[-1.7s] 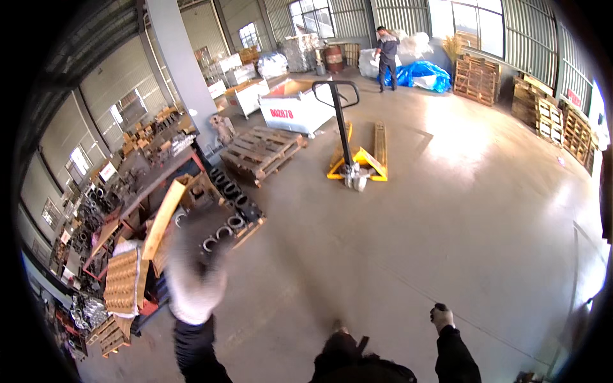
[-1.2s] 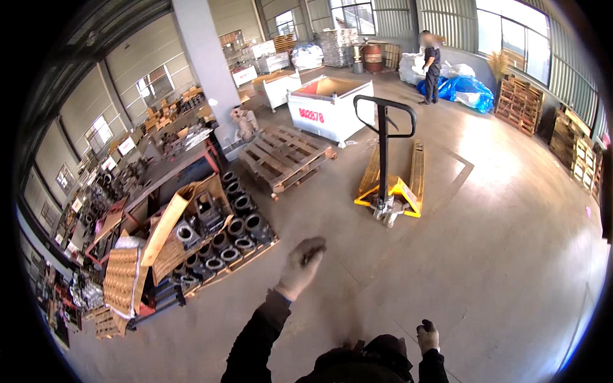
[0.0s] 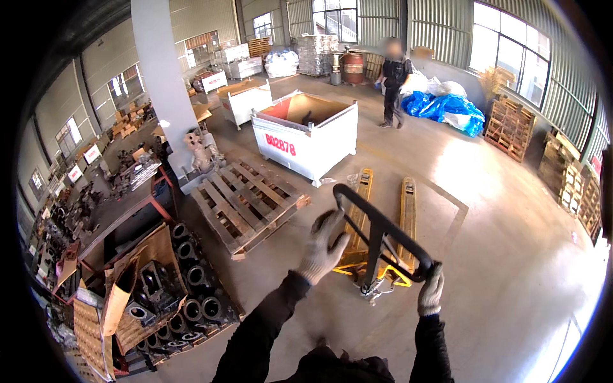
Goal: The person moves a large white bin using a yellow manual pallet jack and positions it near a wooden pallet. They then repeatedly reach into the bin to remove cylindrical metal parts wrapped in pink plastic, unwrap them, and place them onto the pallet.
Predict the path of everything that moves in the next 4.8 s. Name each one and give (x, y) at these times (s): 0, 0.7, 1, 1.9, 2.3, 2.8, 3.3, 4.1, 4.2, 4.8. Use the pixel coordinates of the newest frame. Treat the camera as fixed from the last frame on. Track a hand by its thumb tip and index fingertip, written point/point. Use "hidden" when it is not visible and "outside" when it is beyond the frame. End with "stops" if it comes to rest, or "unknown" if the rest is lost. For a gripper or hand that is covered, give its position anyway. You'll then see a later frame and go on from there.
yellow manual pallet jack: (376, 263) (373, 250) (375, 248) (429, 247) (457, 252) (468, 239) (482, 223) (477, 199) (476, 196) (465, 179)
left hand: (346, 235)/(339, 213) (387, 174)/(382, 178) (404, 170)/(399, 173) (484, 190)/(480, 193) (511, 190)/(503, 200) (531, 205)/(526, 214) (531, 190)/(529, 193) (506, 155)/(506, 158) (508, 154)/(507, 155) (500, 149)/(497, 147)
right hand: (438, 266)/(424, 266) (399, 252)/(414, 244) (386, 243)/(406, 233) (489, 256)/(495, 255) (540, 264)/(542, 261) (561, 240)/(558, 247) (552, 196)/(550, 200) (527, 152)/(525, 154) (524, 148)/(523, 151) (494, 124)/(491, 126)

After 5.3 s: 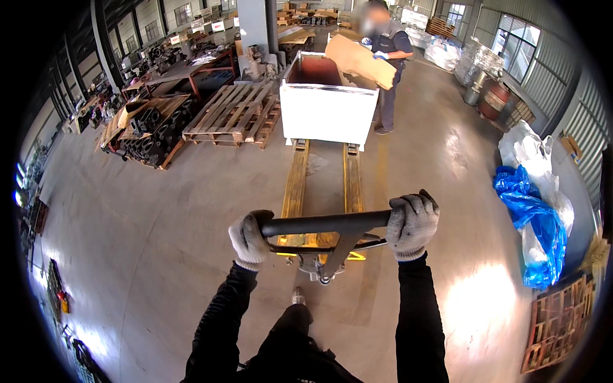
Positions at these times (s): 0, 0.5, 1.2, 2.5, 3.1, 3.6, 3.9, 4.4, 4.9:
yellow manual pallet jack: (321, 241) (310, 166) (321, 98) (313, 60) (311, 66) (320, 80) (321, 85) (316, 119) (301, 102)
large white bin with red interior: (328, 101) (328, 101) (328, 101) (328, 101) (328, 101) (328, 101) (326, 59) (324, 79) (308, 68)
left hand: (254, 216)/(267, 217) (255, 149)/(266, 150) (295, 84)/(293, 86) (309, 59)/(307, 63) (309, 58)/(306, 61) (304, 65)/(298, 71) (298, 113)/(293, 119) (298, 213)/(292, 218) (303, 120)/(298, 129)
right hand: (396, 209)/(397, 205) (372, 141)/(373, 137) (352, 81)/(355, 85) (350, 63)/(351, 66) (349, 57)/(349, 61) (346, 64)/(348, 68) (349, 112)/(348, 113) (337, 211)/(343, 220) (343, 127)/(352, 138)

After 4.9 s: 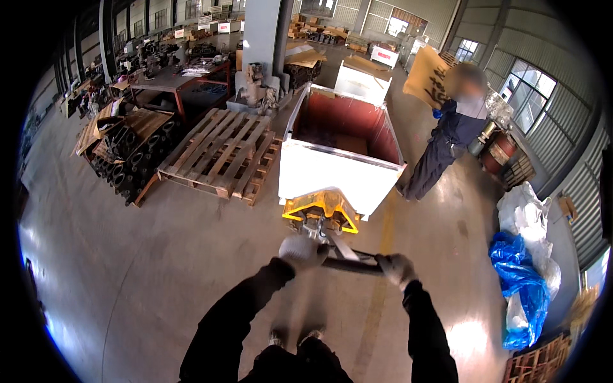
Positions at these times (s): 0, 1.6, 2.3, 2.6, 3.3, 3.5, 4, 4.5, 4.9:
yellow manual pallet jack: (323, 208) (338, 205) (331, 202) stops
left hand: (326, 248)/(316, 253) (293, 335)/(286, 337) (314, 292)/(301, 299) (314, 302)/(302, 309) (299, 339)/(293, 340) (310, 320)/(300, 323) (308, 329)/(296, 336) (314, 318)/(301, 327) (311, 329)/(300, 331)
right hand: (377, 258)/(384, 267) (339, 333)/(341, 339) (357, 296)/(358, 303) (358, 307)/(360, 312) (338, 339)/(342, 343) (350, 326)/(353, 326) (346, 334)/(348, 338) (356, 322)/(360, 328) (351, 330)/(352, 333)

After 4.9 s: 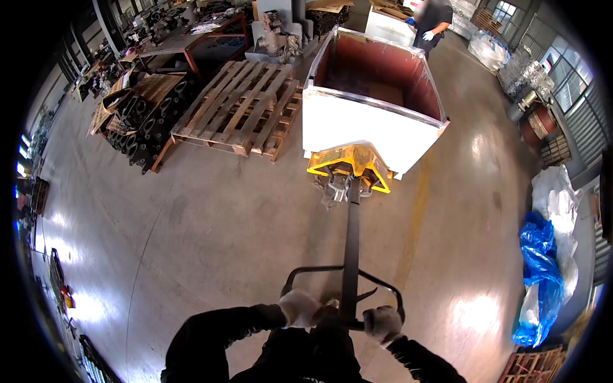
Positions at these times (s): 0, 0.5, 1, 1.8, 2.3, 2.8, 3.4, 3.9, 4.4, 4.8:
yellow manual pallet jack: (351, 165) (350, 166) (353, 167) (362, 166) (356, 164) (336, 179) (306, 213) (308, 210) (305, 250) (290, 287)
large white bin with red interior: (372, 101) (372, 99) (373, 104) (382, 102) (374, 103) (359, 108) (314, 155) (329, 133) (329, 175) (315, 217)
left hand: (324, 314)/(312, 313) (328, 296)/(314, 300) (333, 308)/(317, 314) (330, 286)/(311, 292) (311, 326)/(300, 327) (323, 315)/(318, 315) (338, 305)/(335, 304) (302, 301)/(299, 298) (282, 328)/(278, 323) (273, 359)/(270, 354)
right hand: (367, 316)/(368, 319) (370, 305)/(373, 309) (374, 315)/(375, 318) (374, 297)/(377, 301) (343, 332)/(348, 335) (353, 317)/(356, 320) (353, 289)/(353, 290) (342, 310)/(339, 320) (320, 340)/(321, 351) (305, 373)/(308, 380)

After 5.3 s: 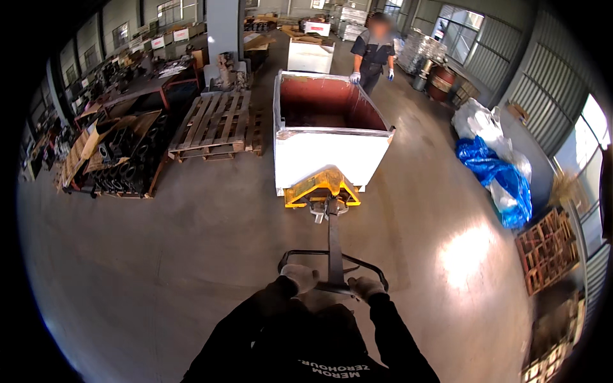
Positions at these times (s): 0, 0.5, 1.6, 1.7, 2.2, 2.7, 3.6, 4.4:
yellow manual pallet jack: (324, 190) (318, 236) (335, 366) (333, 375) outside outside hidden hidden
large white bin with red interior: (329, 131) (331, 166) (363, 311) (367, 323) outside hidden hidden hidden
left hand: (315, 274)/(308, 278) (301, 324)/(293, 322) (250, 373)/(235, 374) (248, 375)/(232, 378) outside outside/(124, 372) unknown
right hand: (352, 280)/(356, 293) (338, 330)/(341, 343) outside outside outside unknown

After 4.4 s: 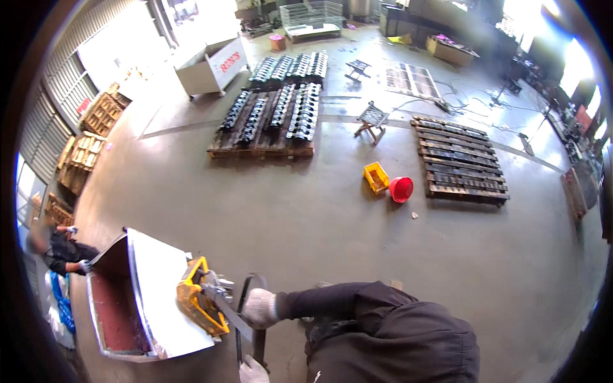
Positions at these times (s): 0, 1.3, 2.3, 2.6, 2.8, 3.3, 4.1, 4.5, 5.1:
yellow manual pallet jack: (199, 299) (461, 341) (556, 273) (565, 253) (569, 240) (576, 231) (586, 215) (588, 216) (592, 226)
large white bin with red interior: (142, 297) (436, 381) (567, 278) (576, 254) (580, 239) (585, 230) (594, 216) (593, 212) (594, 227)
left hand: (249, 354)/(254, 364) (496, 325)/(493, 332) (559, 258)/(555, 264) (564, 253)/(561, 258) (568, 244)/(566, 249) (575, 226)/(574, 229) (587, 232)/(585, 231) (588, 235)/(588, 234) (595, 234)/(595, 234)
right hand: (255, 320)/(260, 316) (502, 289)/(503, 282) (554, 223)/(553, 223) (562, 218)/(560, 218) (565, 212)/(564, 212) (570, 197)/(569, 197) (584, 194)/(584, 194) (588, 192)/(587, 192) (596, 200)/(592, 200)

